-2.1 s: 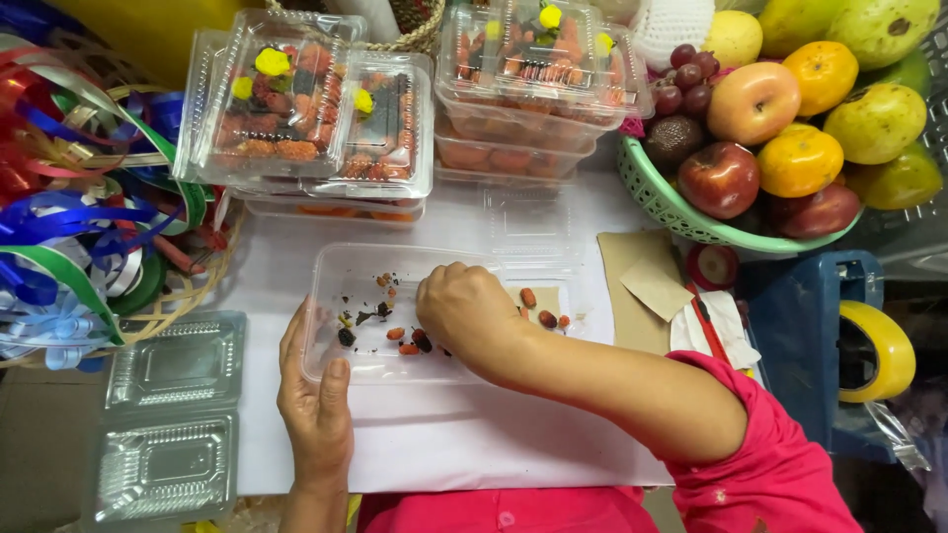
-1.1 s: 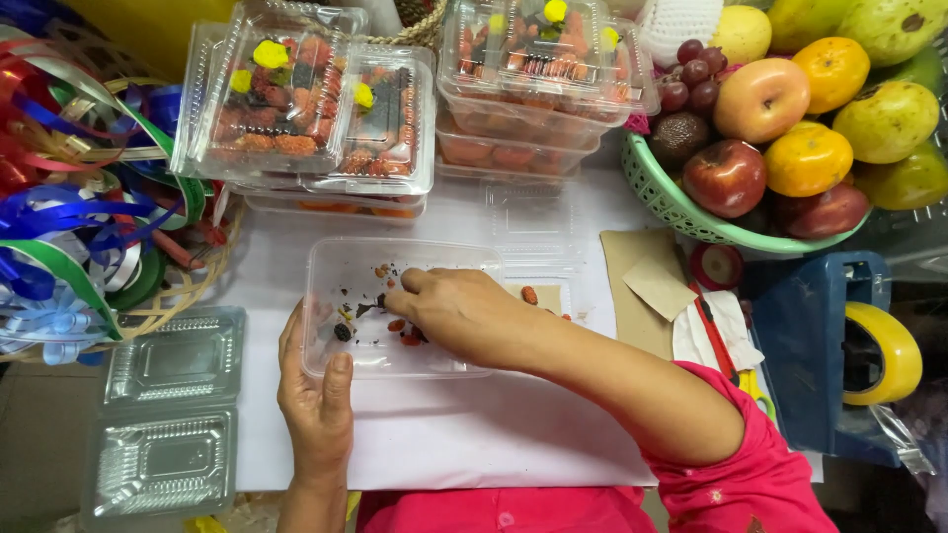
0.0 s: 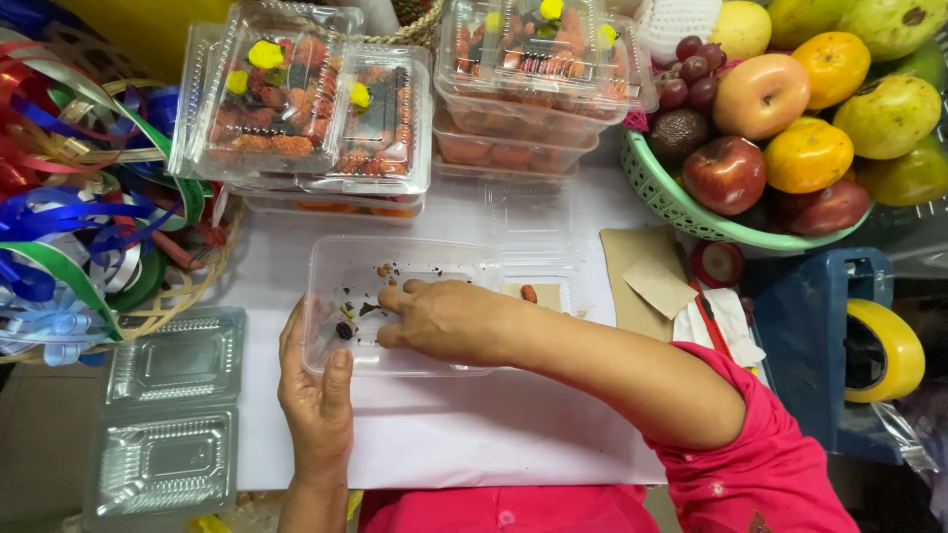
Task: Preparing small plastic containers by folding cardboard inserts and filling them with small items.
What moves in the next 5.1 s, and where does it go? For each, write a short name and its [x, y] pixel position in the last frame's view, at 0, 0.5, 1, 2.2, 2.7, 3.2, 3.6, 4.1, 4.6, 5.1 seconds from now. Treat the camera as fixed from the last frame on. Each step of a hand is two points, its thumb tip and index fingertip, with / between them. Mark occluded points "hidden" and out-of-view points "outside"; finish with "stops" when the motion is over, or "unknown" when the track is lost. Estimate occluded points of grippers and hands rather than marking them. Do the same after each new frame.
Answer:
left hand: [342, 351]/[308, 300] [341, 351]/[307, 300] [340, 350]/[307, 299] [343, 363]/[309, 306] [341, 370]/[309, 307] [329, 366]/[307, 301] [331, 365]/[309, 302] stops
right hand: [416, 340]/[408, 343] [422, 339]/[416, 341] [446, 331]/[435, 339] [498, 321]/[503, 318] [463, 328]/[464, 339] [452, 331]/[451, 339] [455, 334]/[445, 338] [459, 332]/[456, 344] [444, 330]/[447, 333] [451, 327]/[451, 334]

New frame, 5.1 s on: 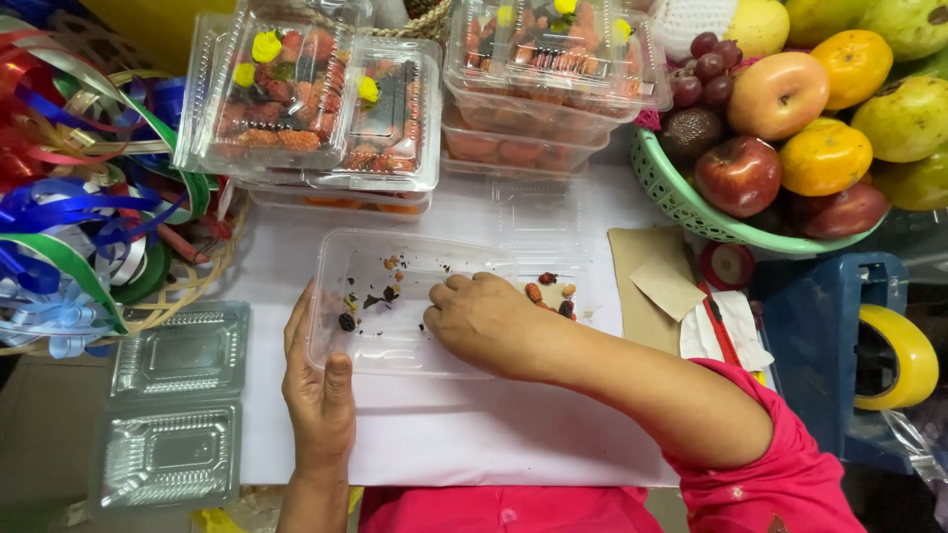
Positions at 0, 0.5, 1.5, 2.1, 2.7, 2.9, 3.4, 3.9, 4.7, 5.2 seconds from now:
black mulberry: [347, 321] [347, 321] hidden [356, 325] [393, 298] [500, 271] [536, 279] [564, 284] stops
left hand: [340, 357]/[314, 294] [340, 357]/[315, 294] [346, 362]/[318, 294] [351, 362]/[322, 295] [346, 363]/[317, 297] [350, 364]/[318, 299] [352, 366]/[320, 299] stops
right hand: [455, 324]/[455, 332] [460, 320]/[455, 327] [361, 323]/[370, 321] [360, 317]/[371, 318] [406, 303]/[402, 298] [508, 283]/[501, 270] [563, 300]/[552, 291] [465, 316]/[466, 329] [546, 301]/[577, 302] [491, 299]/[486, 309]

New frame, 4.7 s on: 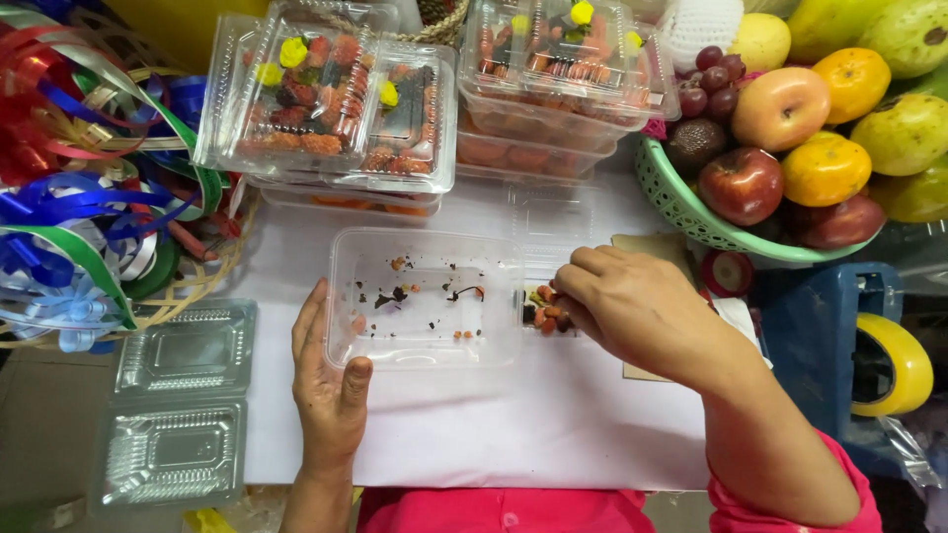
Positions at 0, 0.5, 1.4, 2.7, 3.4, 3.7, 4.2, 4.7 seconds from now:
right hand: [553, 303]/[583, 304] [497, 301]/[492, 310] [492, 295]/[479, 299] [555, 307]/[555, 302] [570, 293]/[568, 289] [539, 303]/[530, 299] [451, 304]/[435, 306] [415, 302]/[410, 301]

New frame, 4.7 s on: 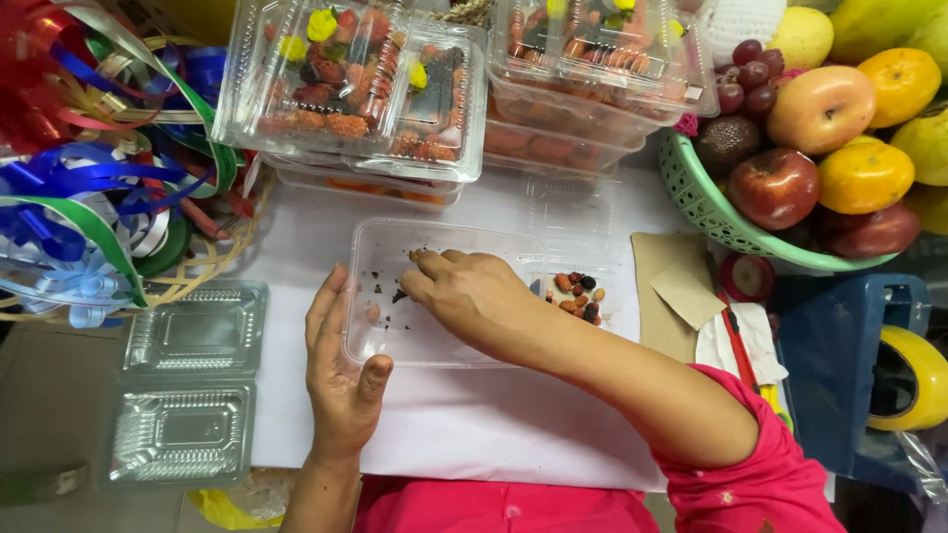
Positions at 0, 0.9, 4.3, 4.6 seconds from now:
clear rectangular plastic tub: [443, 295] [437, 292] hidden outside
left hand: [382, 365]/[348, 291] [377, 349]/[341, 286] [439, 402]/[447, 369] [435, 404]/[445, 371]
right hand: [431, 292]/[425, 290] [422, 264]/[418, 281] unknown

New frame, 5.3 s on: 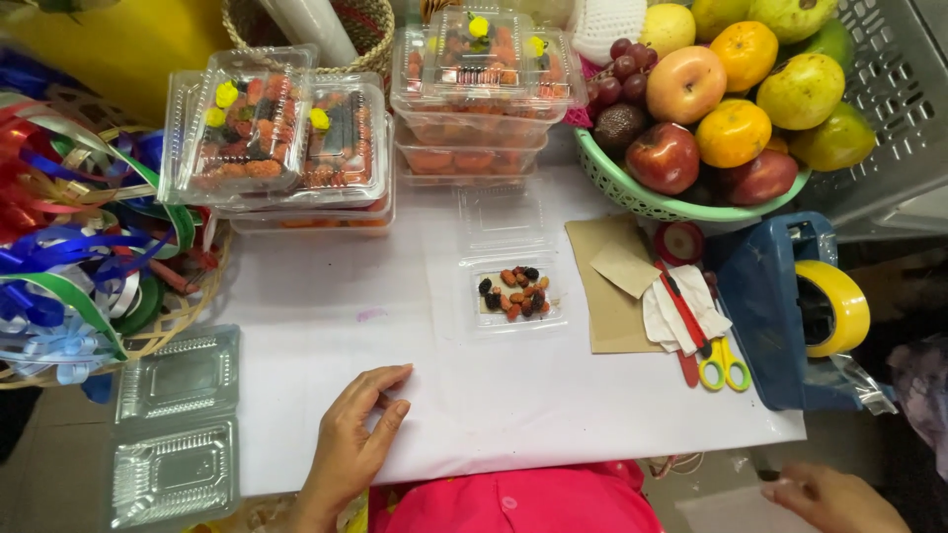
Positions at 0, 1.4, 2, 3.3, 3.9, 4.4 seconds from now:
clear rectangular plastic tub: [733, 511] [524, 297] [488, 284] [504, 312] [509, 317] [515, 321]
white tissue: [683, 309] [683, 309] [680, 302] [450, 298] [502, 289] [492, 281]
left hand: [403, 402]/[408, 371] [443, 319]/[453, 254] [410, 317]/[413, 238] [424, 339]/[436, 251] [435, 329]/[451, 274] [441, 355]/[449, 268]
right hand: [760, 496]/[781, 507] [632, 348]/[636, 287] [684, 315]/[692, 309] [471, 333]/[464, 339] [519, 304]/[523, 308] [520, 290]/[507, 285]

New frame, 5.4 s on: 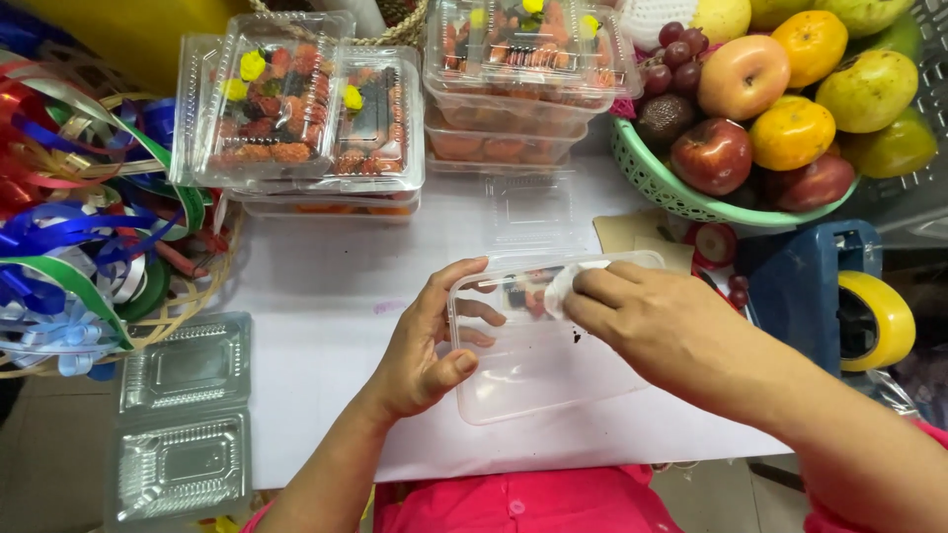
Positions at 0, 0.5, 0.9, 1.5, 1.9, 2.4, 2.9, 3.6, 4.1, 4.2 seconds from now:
clear rectangular plastic tub: [557, 338] [612, 355] [607, 325] [641, 318] [632, 315] [642, 315] [662, 345] [669, 337] [683, 349] [681, 353]
white tissue: [566, 290] [547, 312] [610, 299] [538, 303] [655, 253] hidden hidden hidden hidden hidden
left hand: [476, 354]/[484, 266] [536, 381]/[532, 269] [549, 358]/[538, 252] [575, 333]/[575, 217] [563, 334]/[562, 222] [589, 375]/[587, 257] [623, 405]/[626, 287] [620, 407]/[624, 294] [629, 414]/[638, 304] [638, 418]/[646, 311]
right hand: [605, 332]/[576, 334] [560, 325]/[544, 310] [641, 297]/[633, 302] [555, 321]/[539, 327] [653, 275]/[639, 268] [628, 317]/[626, 328] [665, 339]/[657, 349] [692, 360]/[679, 353] [683, 352]/[649, 317] [678, 347]/[654, 333]

